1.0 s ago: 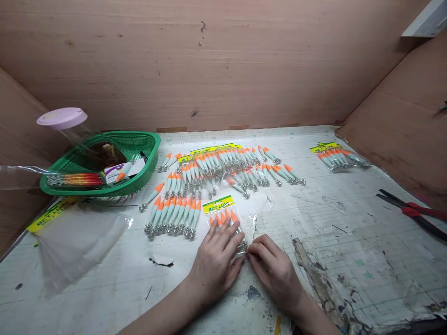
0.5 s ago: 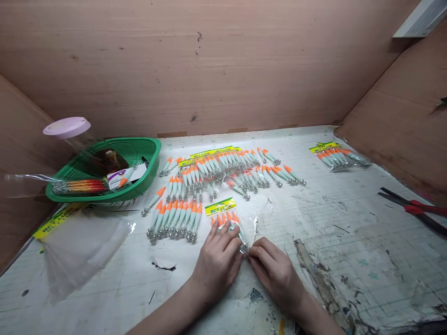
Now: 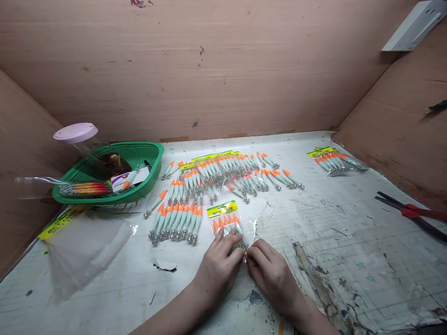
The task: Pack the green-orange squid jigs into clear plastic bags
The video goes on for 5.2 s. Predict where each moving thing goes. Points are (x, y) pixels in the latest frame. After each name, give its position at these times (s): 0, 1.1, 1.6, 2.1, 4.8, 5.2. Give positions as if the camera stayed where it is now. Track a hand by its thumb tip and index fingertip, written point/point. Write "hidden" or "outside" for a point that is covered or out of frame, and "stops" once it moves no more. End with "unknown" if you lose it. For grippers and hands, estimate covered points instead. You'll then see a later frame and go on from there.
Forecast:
clear bag of squid jigs with yellow header: (227, 226) (215, 167) stops
clear plastic bag with yellow header: hidden hidden (80, 249) outside (181, 227) (181, 231)
left hand: (236, 254)/(241, 261) (198, 182)/(198, 176) (54, 248)/(44, 256) outside (185, 238)/(178, 229) (188, 230)/(184, 222)
right hand: (253, 256)/(247, 265) (228, 172)/(228, 170) (246, 237)/(243, 239) (195, 242)/(195, 240) unknown

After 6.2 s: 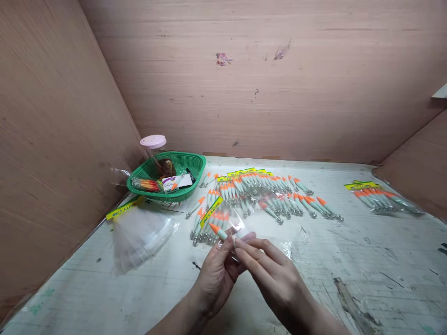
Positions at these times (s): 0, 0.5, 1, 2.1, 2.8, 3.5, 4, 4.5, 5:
clear plastic bag with yellow header: (227, 228) (211, 223) (216, 227) (201, 222) (212, 226) (215, 230) (211, 231) (185, 222) (201, 225)
green-orange squid jig: (223, 235) (207, 225) (212, 230) (197, 229) (212, 240) (213, 236) (208, 238) (180, 224) (197, 230)
green-orange squid jig: hidden (239, 236) hidden (201, 225) (215, 232) (219, 233) (211, 232) (184, 219) (200, 224)
green-orange squid jig: hidden hidden hidden hidden hidden hidden hidden (222, 229) (257, 251)
left hand: (230, 235)/(237, 227) (207, 220)/(216, 213) (215, 223)/(223, 218) (195, 212)/(202, 203) (212, 220)/(219, 212) (219, 224)/(225, 217) (211, 219)/(219, 213) (184, 211)/(188, 202) (201, 215)/(207, 208)
right hand: (253, 269)/(234, 254) (249, 257)/(243, 257) unknown

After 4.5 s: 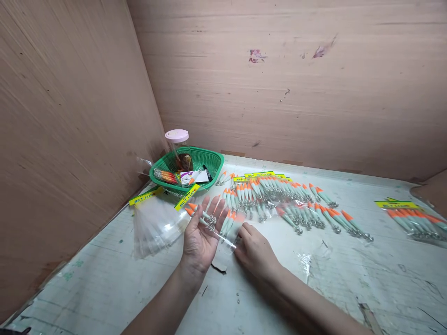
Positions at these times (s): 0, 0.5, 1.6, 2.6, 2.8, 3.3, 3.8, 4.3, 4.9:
clear plastic bag with yellow header: (203, 218) (219, 223) (204, 216) (229, 228) (231, 229) (232, 231) (231, 231) (217, 224) (209, 218)
green-orange squid jig: (199, 219) (215, 227) (200, 219) (224, 234) (225, 236) (228, 240) (228, 241) (214, 233) (206, 225)
green-orange squid jig: (203, 215) (220, 222) (204, 214) (229, 229) (231, 231) (232, 234) (231, 233) (218, 227) (209, 219)
green-orange squid jig: (238, 230) (282, 260) (208, 210) (234, 226) (236, 227) (236, 228) (235, 228) (221, 222) (213, 215)
green-orange squid jig: hidden hidden hidden (253, 239) (250, 228) (245, 226) (241, 223) (225, 216) (217, 209)
left hand: (203, 207)/(207, 198) (220, 213)/(226, 206) (209, 208)/(211, 198) (236, 224)/(238, 216) (238, 226)/(242, 218) (241, 229)/(240, 215) (245, 233)/(242, 215) (222, 215)/(227, 206) (211, 210)/(215, 200)
right hand: (239, 244)/(236, 242) (303, 288)/(299, 275) (246, 240)/(244, 236) (272, 266)/(258, 257) (277, 257)/(261, 249) (274, 248)/(266, 243) (272, 244)/(263, 239) (275, 243)/(267, 236) (258, 259)/(253, 257)

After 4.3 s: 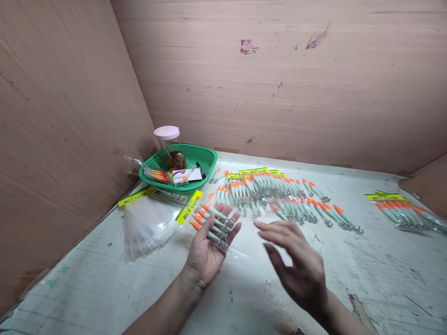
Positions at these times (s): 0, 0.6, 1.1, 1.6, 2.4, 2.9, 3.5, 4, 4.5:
clear plastic bag with yellow header: (209, 223) (201, 217) (221, 228) (207, 221) (213, 223) (216, 225) (223, 229) (229, 230) (231, 230)
green-orange squid jig: (206, 233) (198, 225) (215, 234) (203, 227) (208, 229) (211, 231) (218, 235) (221, 240) (222, 241)
green-orange squid jig: (210, 226) (201, 218) (220, 229) (207, 223) (212, 225) (216, 227) (222, 231) (227, 236) (228, 237)
green-orange squid jig: (214, 221) (206, 214) (224, 224) (211, 218) (216, 220) (220, 222) (227, 227) (232, 232) (233, 233)
green-orange squid jig: (218, 215) (209, 208) (229, 220) (215, 213) (221, 216) (224, 217) (231, 222) (237, 228) (239, 230)
green-orange squid jig: hidden (240, 237) (273, 249) (263, 291) (245, 292) (250, 302) (265, 264) (251, 235) (248, 230)
left hand: (214, 214)/(219, 204) (203, 209)/(208, 199) (224, 219)/(225, 209) (213, 213)/(212, 201) (218, 215)/(218, 204) (221, 216)/(222, 207) (226, 220)/(230, 211) (232, 225)/(236, 215) (235, 227)/(239, 217)
right hand: (267, 241)/(258, 235) (250, 257)/(245, 255) (278, 282)/(266, 276) (289, 271)/(273, 271) (275, 304)/(260, 300) (273, 323)/(263, 323) (297, 291)/(275, 285) (276, 264)/(262, 258) (276, 260)/(265, 258)

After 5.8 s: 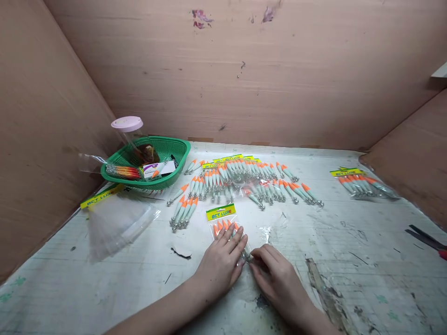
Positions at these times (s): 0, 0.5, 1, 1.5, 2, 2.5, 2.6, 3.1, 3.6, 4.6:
left hand: (246, 263)/(253, 239) (245, 256)/(254, 243) (244, 258)/(250, 234) (238, 253)/(249, 236) (240, 248)/(245, 220) (239, 249)/(249, 227) (241, 250)/(250, 239) (242, 255)/(244, 262) (241, 254)/(247, 247) (233, 256)/(237, 247)
right hand: (256, 262)/(251, 262) (256, 261)/(254, 267) (258, 258)/(254, 266) (258, 258)/(255, 261) (257, 259)/(254, 262) (256, 257)/(253, 261) (257, 258)/(253, 262) (257, 256)/(251, 266) (256, 256)/(251, 268) (250, 252)/(245, 261)

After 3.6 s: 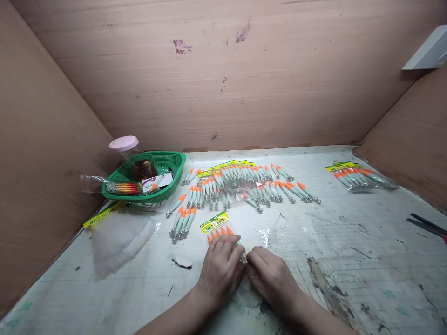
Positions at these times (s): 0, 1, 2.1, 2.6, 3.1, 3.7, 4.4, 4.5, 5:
clear plastic bag with yellow header: (223, 241) (220, 240) (226, 239) (226, 239) (223, 240) (226, 252) (246, 237) (295, 202) (355, 174)
green-orange squid jig: hidden hidden (217, 243) (217, 243) (215, 243) (217, 254) (235, 242) hidden hidden
green-orange squid jig: hidden hidden (222, 241) (222, 241) (220, 242) (222, 253) (240, 240) hidden hidden
green-orange squid jig: hidden hidden (227, 241) (227, 241) (225, 240) (226, 251) (245, 238) hidden hidden
green-orange squid jig: hidden hidden (232, 239) (232, 239) (230, 239) (231, 251) (251, 237) hidden hidden
green-orange squid jig: hidden hidden (235, 239) (235, 239) (233, 239) (236, 249) (257, 236) hidden hidden
left hand: (240, 259)/(245, 252) (232, 263)/(236, 253) (218, 273)/(210, 249) (217, 275)/(208, 255) (217, 282)/(222, 289) (215, 269)/(214, 284) (229, 258)/(223, 265) (217, 256)/(211, 254) (202, 214)/(207, 206)
right hand: (254, 260)/(250, 273) (248, 257)/(244, 266) (237, 274)/(234, 283) (249, 272)/(251, 279) (256, 277)/(239, 274) (246, 264)/(251, 279) (267, 234)/(271, 243) (311, 206)/(307, 213) (284, 178)/(286, 177)

